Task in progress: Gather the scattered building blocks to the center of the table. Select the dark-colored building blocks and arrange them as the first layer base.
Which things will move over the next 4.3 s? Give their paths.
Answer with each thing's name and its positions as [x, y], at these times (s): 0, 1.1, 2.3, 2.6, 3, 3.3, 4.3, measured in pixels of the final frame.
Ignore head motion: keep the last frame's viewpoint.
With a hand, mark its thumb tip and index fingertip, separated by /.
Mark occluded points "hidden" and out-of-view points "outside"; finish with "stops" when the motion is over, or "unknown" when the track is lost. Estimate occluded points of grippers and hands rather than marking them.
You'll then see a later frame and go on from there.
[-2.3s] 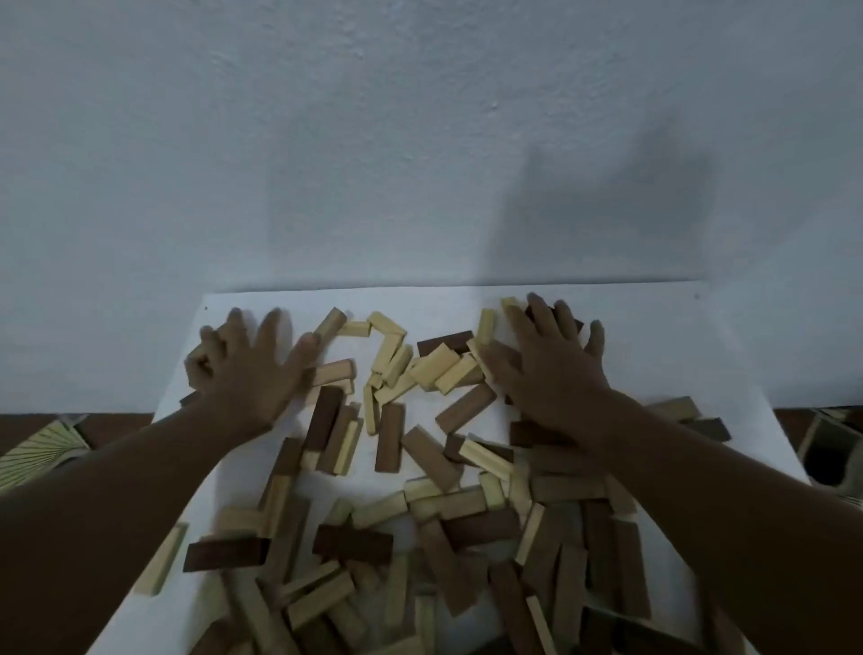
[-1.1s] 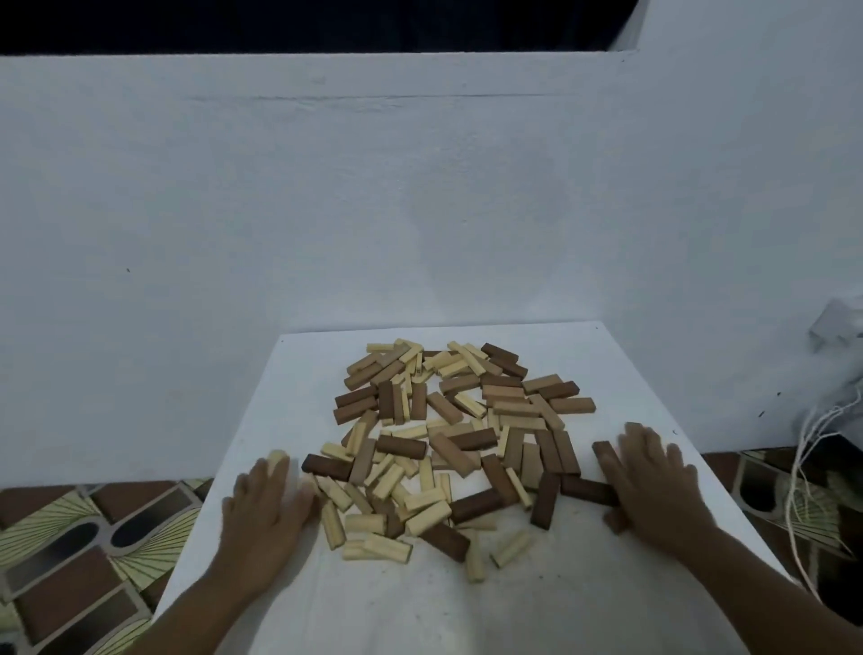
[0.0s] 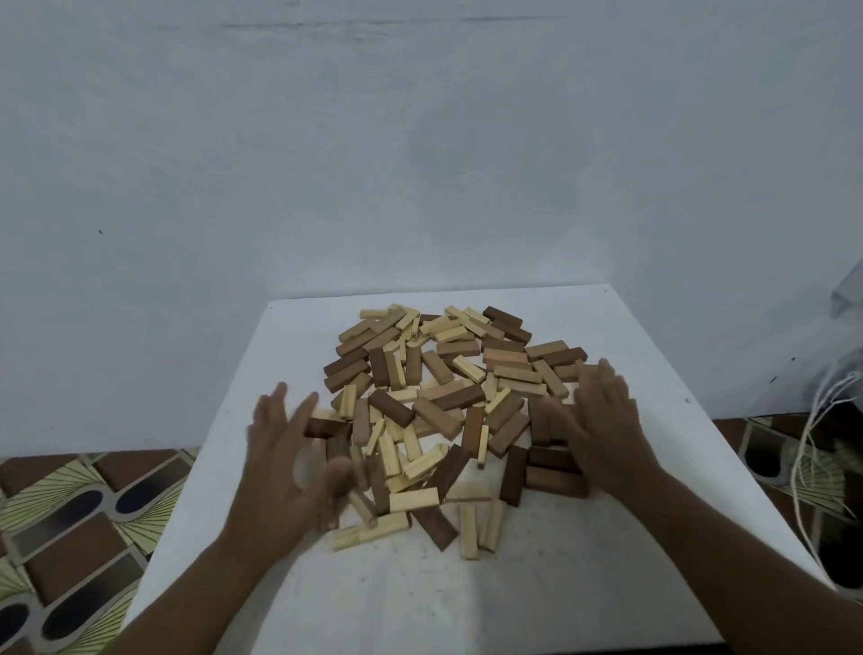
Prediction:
pile of light and dark wooden blocks: [438, 419] [434, 417] [431, 401] stops
three brown wooden blocks: hidden [516, 430] [584, 428] [631, 437] [637, 438] [642, 437] hidden
left hand: [345, 455]/[315, 390] [370, 412]/[367, 374] [542, 446]/[539, 442] [604, 461]/[591, 453] [631, 473]/[630, 460] [633, 465]/[632, 458] [557, 378]/[559, 371]
right hand: [549, 396]/[577, 365] [495, 405]/[517, 361] [601, 448]/[585, 421] [652, 464]/[641, 444] [664, 463]/[645, 458] [665, 463]/[650, 458] [609, 405]/[608, 396]

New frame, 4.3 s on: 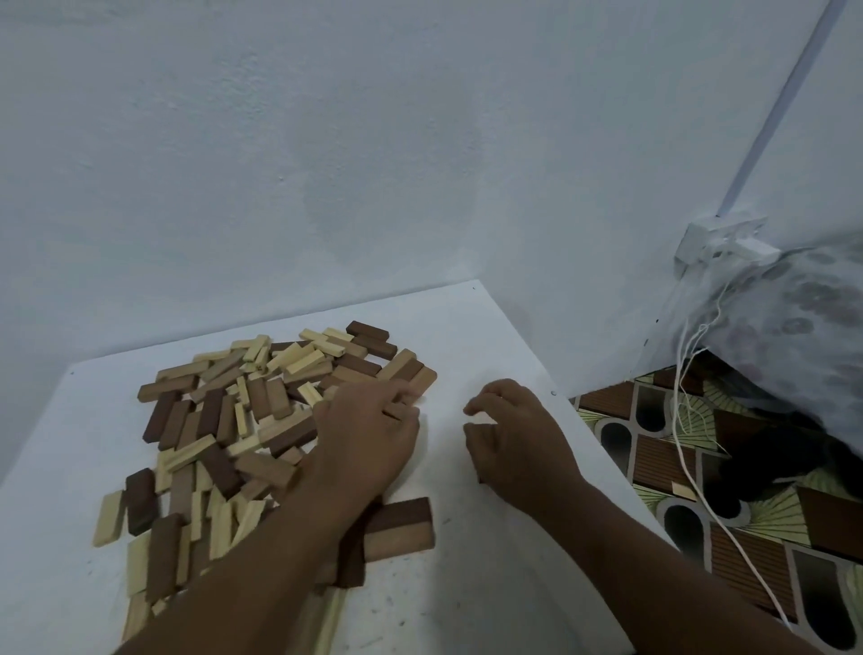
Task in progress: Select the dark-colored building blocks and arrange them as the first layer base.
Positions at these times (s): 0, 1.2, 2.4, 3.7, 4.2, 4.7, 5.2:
three brown wooden blocks with a dark middle: [409, 374] [417, 383] [503, 542] stops
left hand: [410, 405]/[415, 394] [397, 328]/[384, 329] [477, 555]/[472, 515] [465, 553]/[475, 514] [468, 550]/[479, 514] [467, 551]/[475, 514] [461, 547]/[474, 514]
right hand: [470, 423]/[469, 412] [443, 386]/[424, 368] [535, 543]/[517, 498] [522, 580]/[517, 536] [484, 605]/[506, 537] [510, 577]/[508, 533] [495, 610]/[508, 539]

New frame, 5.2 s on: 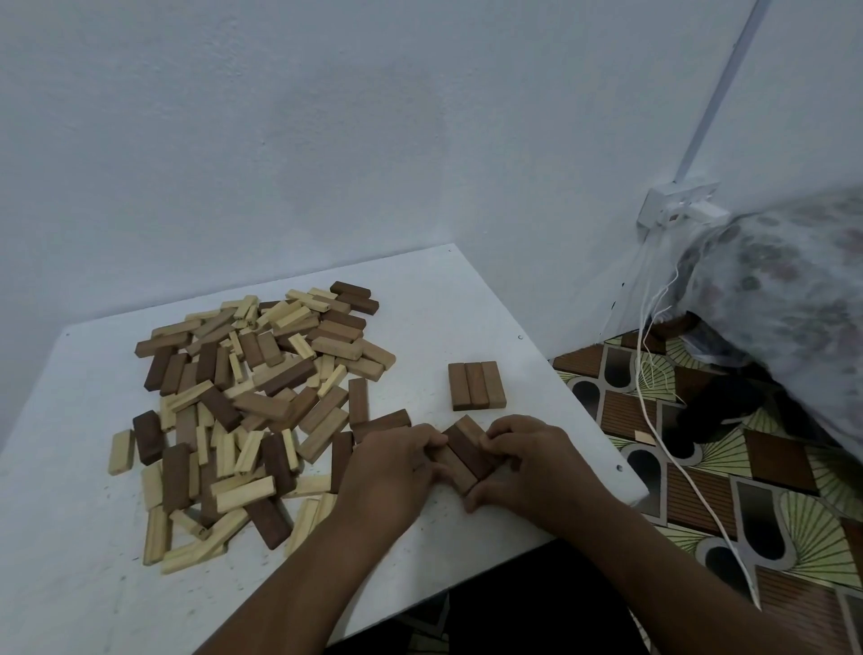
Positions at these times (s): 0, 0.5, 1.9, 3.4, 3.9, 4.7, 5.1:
three brown wooden blocks with a dark middle: [467, 454] [468, 464] [479, 377] stops
three dark wooden blocks with a lighter middle: hidden hidden hidden [378, 433] [392, 448] [423, 468] [422, 465]
left hand: [434, 458]/[444, 431] [461, 493]/[471, 418] [466, 405]/[466, 338] [349, 375]/[374, 362] [334, 462]/[345, 453] [411, 490]/[412, 452] [423, 502]/[416, 448]
right hand: [461, 498]/[474, 450] [481, 508]/[485, 458] [498, 403]/[499, 355] [410, 425]/[400, 393] [404, 459]/[396, 453] [431, 506]/[430, 476] [432, 498]/[434, 468]

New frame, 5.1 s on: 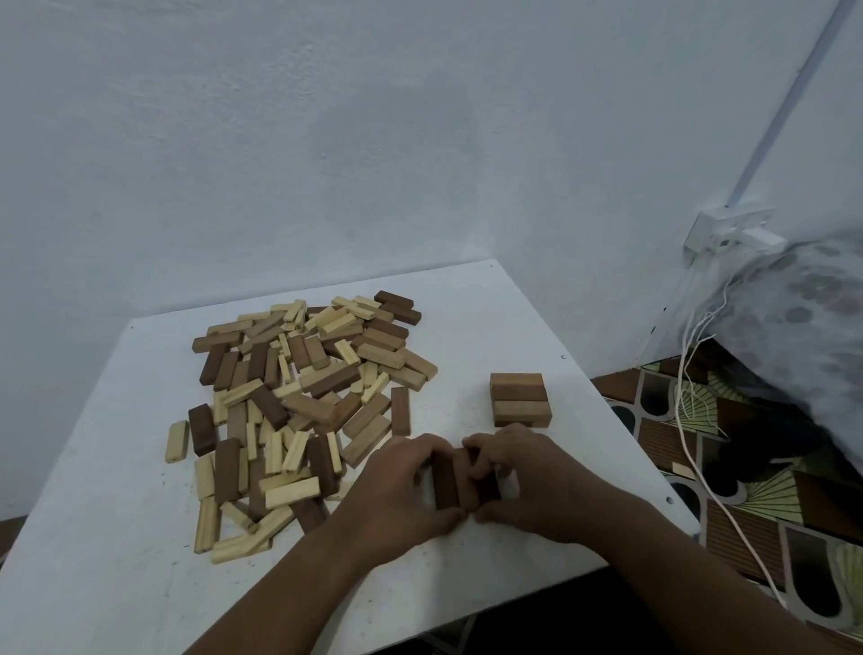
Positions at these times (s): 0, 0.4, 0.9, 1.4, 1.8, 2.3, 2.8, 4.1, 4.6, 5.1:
three dark wooden blocks with a lighter middle: [465, 478] [489, 439] [524, 377] [526, 380] [527, 379] [523, 392] stops
three medium-brown wooden blocks: hidden hidden hidden hidden hidden hidden [374, 413] [429, 456] stops
left hand: [466, 516]/[460, 461] [484, 482]/[480, 411] [517, 415]/[510, 342] [519, 417]/[504, 337] [519, 418]/[503, 334] [513, 423]/[489, 324] [384, 421]/[376, 386] [397, 461]/[431, 447] [410, 467]/[414, 441] [413, 471]/[419, 439]
right hand: [474, 513]/[477, 482] [499, 476]/[493, 431] [530, 412]/[528, 362] [529, 415]/[527, 363] [530, 415]/[524, 352] [530, 411]/[523, 342] [410, 416]/[398, 388] [425, 484]/[433, 462] [431, 471]/[433, 455] [435, 466]/[431, 453]

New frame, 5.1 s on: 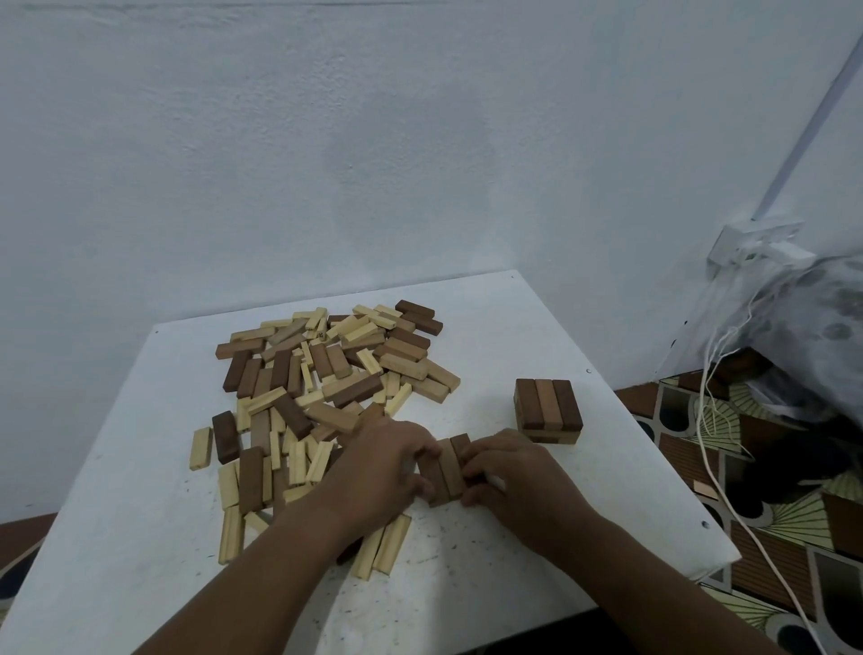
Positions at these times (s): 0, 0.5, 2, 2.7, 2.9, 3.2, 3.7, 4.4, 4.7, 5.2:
three medium-brown wooden blocks: [449, 469] [454, 468] [549, 386] [555, 393] stops
left hand: [438, 486]/[444, 453] [435, 484]/[420, 483] [525, 415]/[492, 369] [535, 421]/[509, 376] [535, 422]/[512, 372] [534, 431]/[512, 370] [535, 423]/[509, 350] [525, 414]/[516, 366] [524, 411]/[516, 368] [519, 415]/[512, 373]
right hand: [461, 482]/[457, 468] [437, 507]/[461, 489] [568, 419]/[579, 369] [572, 422]/[586, 374] [573, 422]/[587, 373] [571, 428]/[582, 363] [565, 422]/[588, 349] [575, 421]/[585, 372] stops

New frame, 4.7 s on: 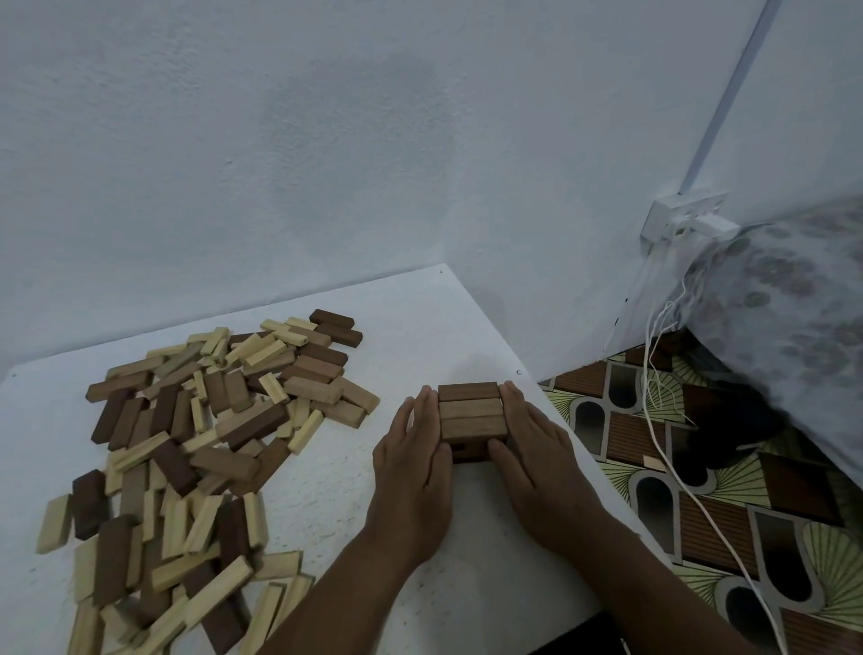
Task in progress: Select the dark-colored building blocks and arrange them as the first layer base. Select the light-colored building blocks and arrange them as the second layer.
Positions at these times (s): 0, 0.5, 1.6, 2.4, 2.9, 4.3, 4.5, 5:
three medium-brown wooden blocks: [472, 412] [471, 413] [464, 428] stops
three tan wooden blocks: [345, 402] [345, 402] [340, 406] [389, 503] [399, 537] [468, 396] [470, 399] [470, 403]
left hand: [439, 436]/[432, 384] [436, 439]/[430, 388] [308, 406]/[319, 400] [354, 466]/[350, 467] [387, 575]/[390, 515] [465, 425]/[452, 371] [467, 431]/[457, 372] [475, 438]/[460, 375]
right hand: [493, 439]/[502, 383] [495, 441]/[501, 383] [361, 436]/[348, 419] [367, 532]/[391, 532] [404, 605]/[406, 564] [480, 434]/[477, 365] [481, 433]/[479, 366] [478, 440]/[476, 367]

